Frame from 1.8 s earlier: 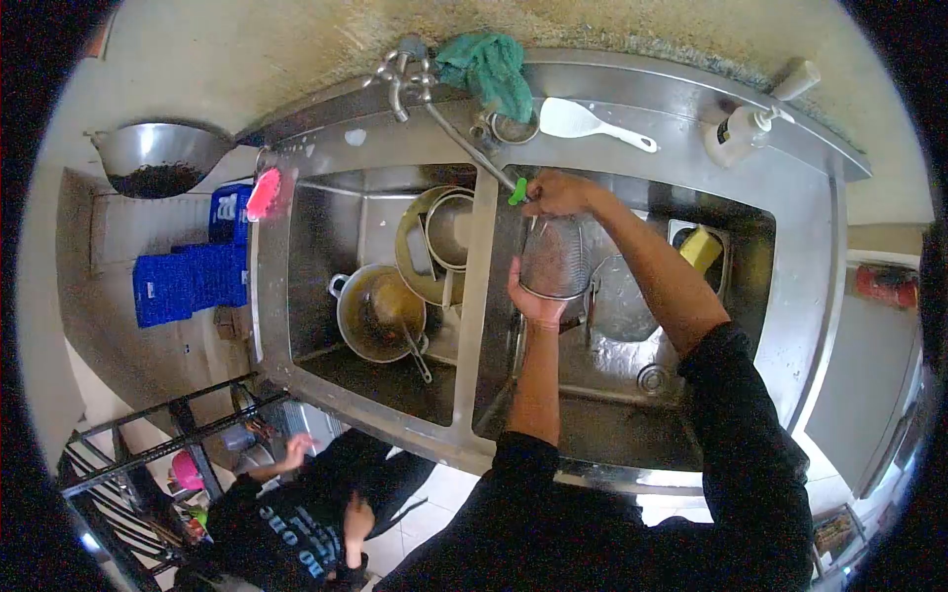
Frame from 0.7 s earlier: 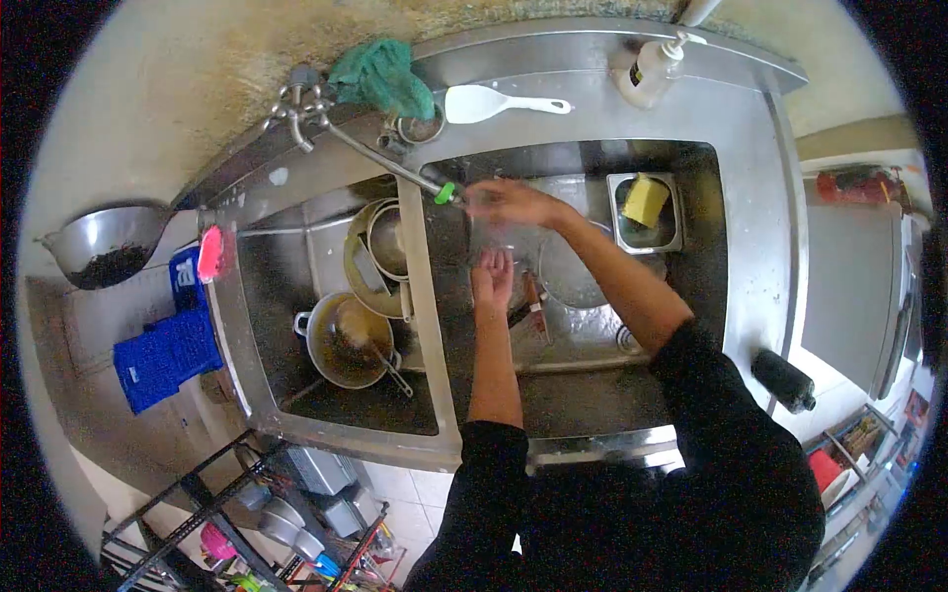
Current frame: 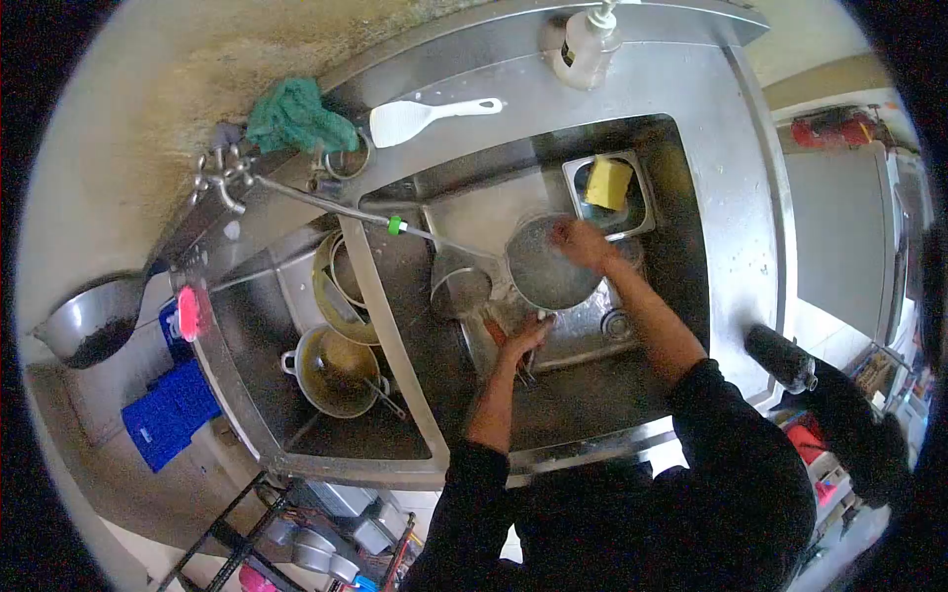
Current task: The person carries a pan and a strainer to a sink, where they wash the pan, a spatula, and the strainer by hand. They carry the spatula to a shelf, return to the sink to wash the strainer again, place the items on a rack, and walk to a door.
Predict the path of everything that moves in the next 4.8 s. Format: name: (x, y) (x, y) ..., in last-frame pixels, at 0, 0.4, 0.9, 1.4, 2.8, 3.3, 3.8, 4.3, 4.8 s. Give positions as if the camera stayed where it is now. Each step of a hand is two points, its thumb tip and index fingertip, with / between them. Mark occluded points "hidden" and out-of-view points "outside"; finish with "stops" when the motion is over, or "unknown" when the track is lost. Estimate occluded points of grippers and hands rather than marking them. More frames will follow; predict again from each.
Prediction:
steel saucepan with wooden handle: (552, 262) (573, 296) (560, 313) (541, 327) (563, 396) (640, 518) (560, 551) (527, 563) (662, 557)
yellow sponge with scouring pads: (607, 184) (603, 189) (579, 273) (499, 299) (571, 304) (565, 422) (545, 460) (525, 490) hidden
left hand: (550, 322)/(550, 320) (556, 344)/(560, 355) (565, 370)/(564, 381) (536, 378)/(531, 380) (518, 415)/(511, 410) (536, 447)/(512, 451) (491, 467)/(484, 450) (491, 465)/(479, 450) (536, 473)/(519, 453)
right hand: (559, 243)/(563, 234) (590, 203)/(592, 179) (578, 287)/(568, 267) (509, 321)/(505, 292) (570, 289)/(532, 274) (543, 434)/(540, 418) (543, 451)/(529, 441) (505, 484)/(508, 483) (540, 455)/(545, 446)

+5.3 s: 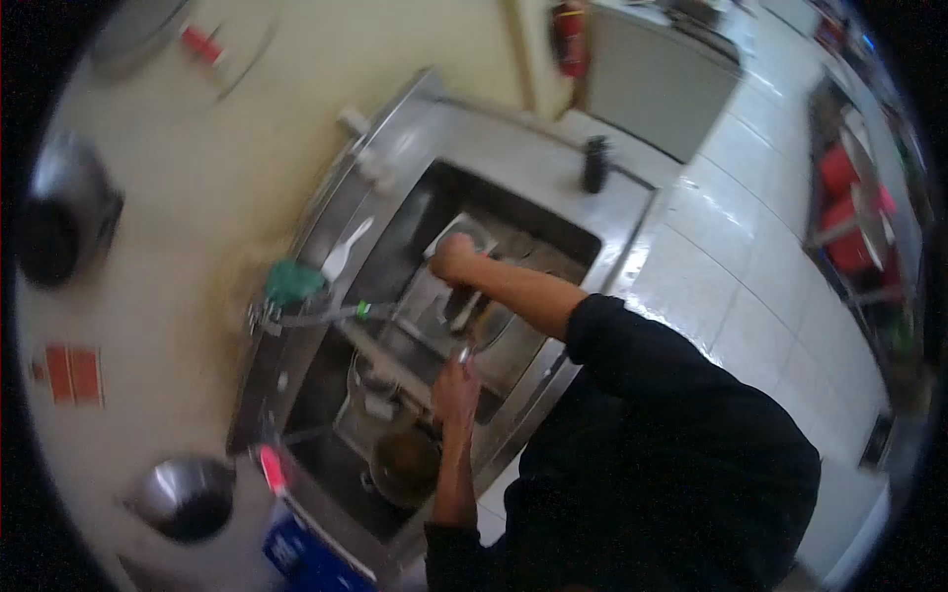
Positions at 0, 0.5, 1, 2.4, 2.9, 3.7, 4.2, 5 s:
steel saucepan with wooden handle: (474, 303) (465, 315) (423, 324) (406, 306) (403, 312) (413, 312) (414, 299) (415, 300)
yellow sponge with scouring pads: hidden hidden (473, 258) (457, 248) stops
left hand: (469, 361)/(459, 357) (464, 375)/(455, 373) (449, 356)/(464, 357) (430, 322)/(446, 315) (432, 317)/(447, 325) (441, 324)/(457, 321) (446, 317)/(437, 324) (438, 325)/(444, 317)
right hand: (454, 277)/(454, 272) (460, 356)/(451, 351) (459, 260)/(464, 247) (358, 319)/(362, 311) (353, 319)/(359, 311) (356, 320)/(359, 311) (353, 319)/(357, 308) (348, 317)/(355, 318)

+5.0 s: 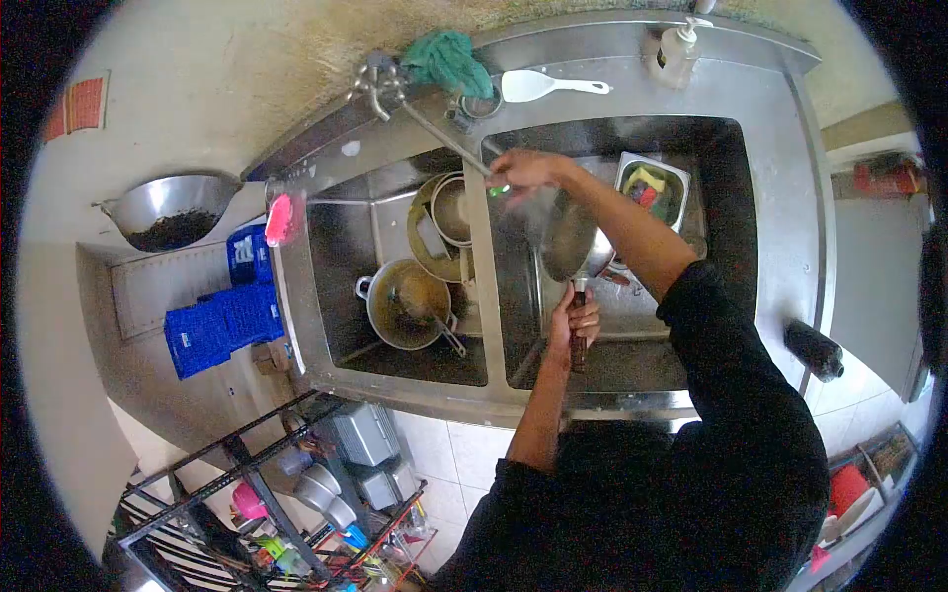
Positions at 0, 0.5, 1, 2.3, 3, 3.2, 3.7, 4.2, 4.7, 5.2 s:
wire mesh strainer with wooden handle: hidden hidden (550, 236) (544, 217) (549, 201) (554, 205) (528, 210) (539, 205) (522, 213) (532, 214)
steel saucepan with wooden handle: (576, 237) (577, 242) (603, 293) (548, 359) (429, 471) (409, 477) (370, 451) (377, 448) (377, 466) (386, 466)
left hand: (571, 284)/(587, 294) (577, 298)/(583, 309) (620, 334)/(614, 352) (555, 428)/(553, 440) (452, 516)/(462, 522) (443, 511)/(448, 516) (409, 483)/(418, 497) (413, 482)/(422, 492) (418, 494)/(428, 506) (427, 496)/(437, 507)
right hand: (489, 186)/(495, 188) (495, 179)/(507, 176) (494, 179)/(500, 173) (558, 195)/(562, 178) (574, 191)/(572, 184) (586, 188)/(579, 188) (553, 181)/(543, 188) (568, 184)/(550, 181) (556, 206)/(541, 196) (567, 199)/(551, 194)

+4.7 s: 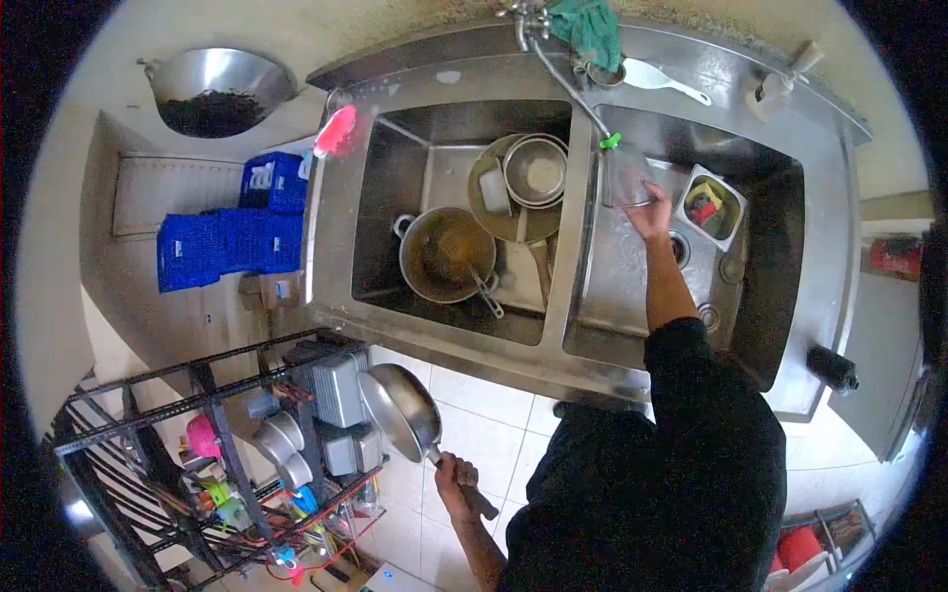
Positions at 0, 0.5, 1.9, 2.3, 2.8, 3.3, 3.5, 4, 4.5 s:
wire mesh strainer with wooden handle: (625, 178) (629, 181) (541, 132) (390, 228) (351, 293) (406, 345) (373, 376) (591, 423) (377, 559)
steel saucepan with wooden handle: (400, 413) (413, 415) (431, 200) (315, 323) (324, 381) (360, 418) (402, 490) (458, 563) outside
left hand: (443, 455)/(452, 471) (456, 458)/(464, 473) (559, 260)/(551, 252) (415, 334)/(413, 348) (395, 388)/(393, 388) (448, 441)/(445, 437) (474, 514)/(461, 498) (491, 565)/(488, 558) outside
right hand: (651, 183)/(636, 172) (658, 182)/(643, 173) (615, 110)/(570, 88) (551, 54)/(556, 57) (507, 45)/(503, 62) (422, 424)/(424, 420) (456, 452)/(459, 440) (614, 470)/(620, 458) (385, 574)/(401, 577)

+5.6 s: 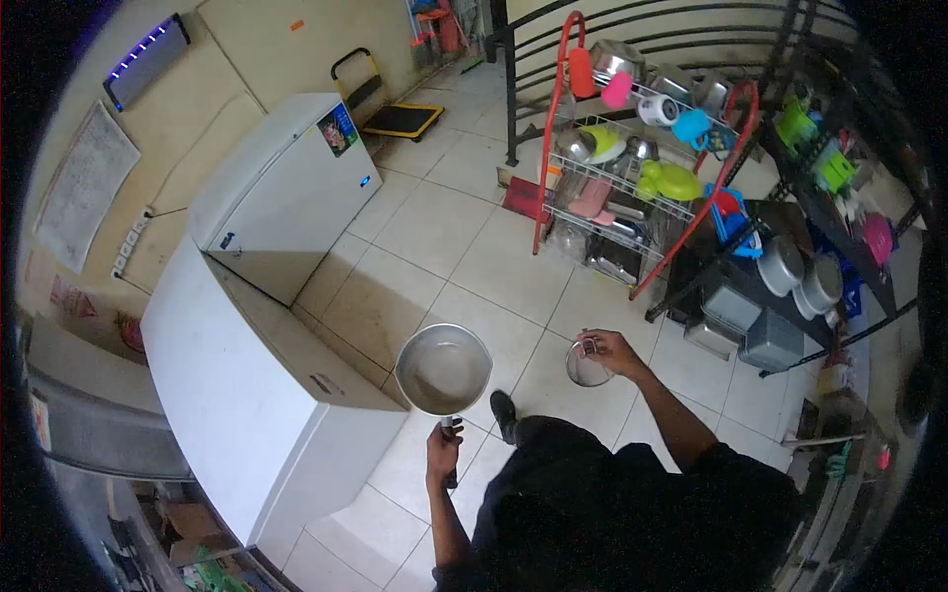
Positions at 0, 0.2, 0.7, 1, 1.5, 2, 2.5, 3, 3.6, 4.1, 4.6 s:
wire mesh strainer with wooden handle: (590, 363) (554, 315) (461, 171) (493, 113) (535, 96) (547, 100) stops
steel saucepan with wooden handle: (443, 369) (421, 311) (350, 204) (364, 149) (399, 108) (435, 90) (469, 117) (205, 333) (552, 429) (659, 479) (721, 503)
left hand: (457, 440)/(457, 423) (431, 386)/(429, 373) (353, 261)/(353, 253) (351, 196)/(355, 189) (385, 145)/(388, 141) (407, 116)/(413, 116) (435, 143)/(442, 152) (426, 207)/(422, 209) (538, 291)/(537, 291) (641, 339)/(639, 338) (700, 339)/(695, 338)
right hand: (589, 348)/(582, 343) (549, 282)/(554, 280) (484, 134)/(496, 137) (513, 78)/(525, 84) (557, 62)/(564, 72) (492, 124)/(496, 124) (450, 134)/(440, 135) (322, 393)/(321, 400) (497, 428)/(498, 443) (482, 455)/(477, 451) (689, 508)/(690, 509)

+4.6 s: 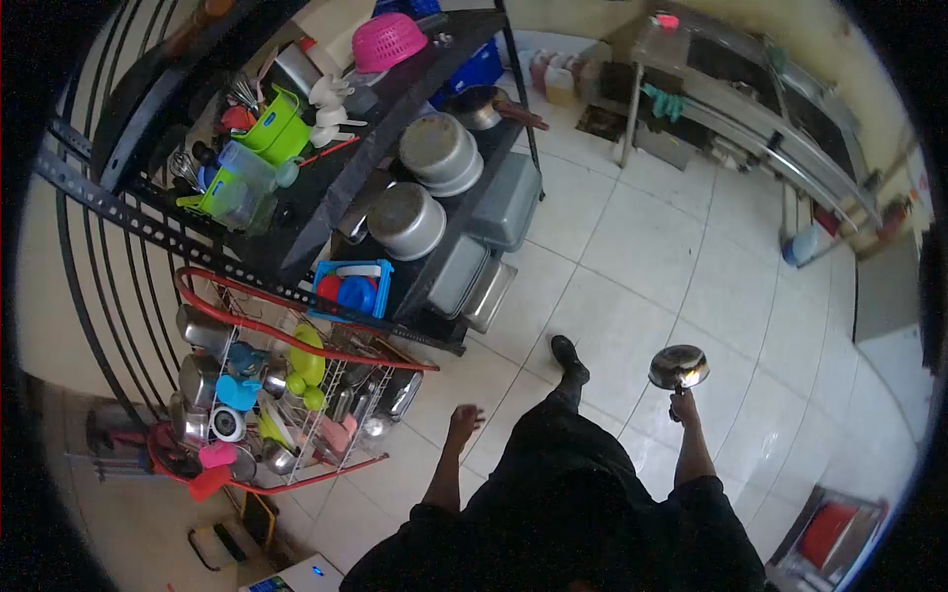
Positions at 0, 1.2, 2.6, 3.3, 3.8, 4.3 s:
steel saucepan with wooden handle: (678, 367) (466, 101) (471, 103) (467, 109) hidden hidden
left hand: (475, 407)/(474, 406) (568, 284)/(563, 290) (653, 351)/(652, 352) (660, 374)/(659, 374) (596, 468)/(597, 470) (594, 515)/(598, 521)
right hand: (671, 396)/(673, 391) (493, 116)/(490, 107) (489, 133)/(481, 119) (515, 174)/(515, 163) (512, 332)/(508, 332) (432, 438)/(429, 438)

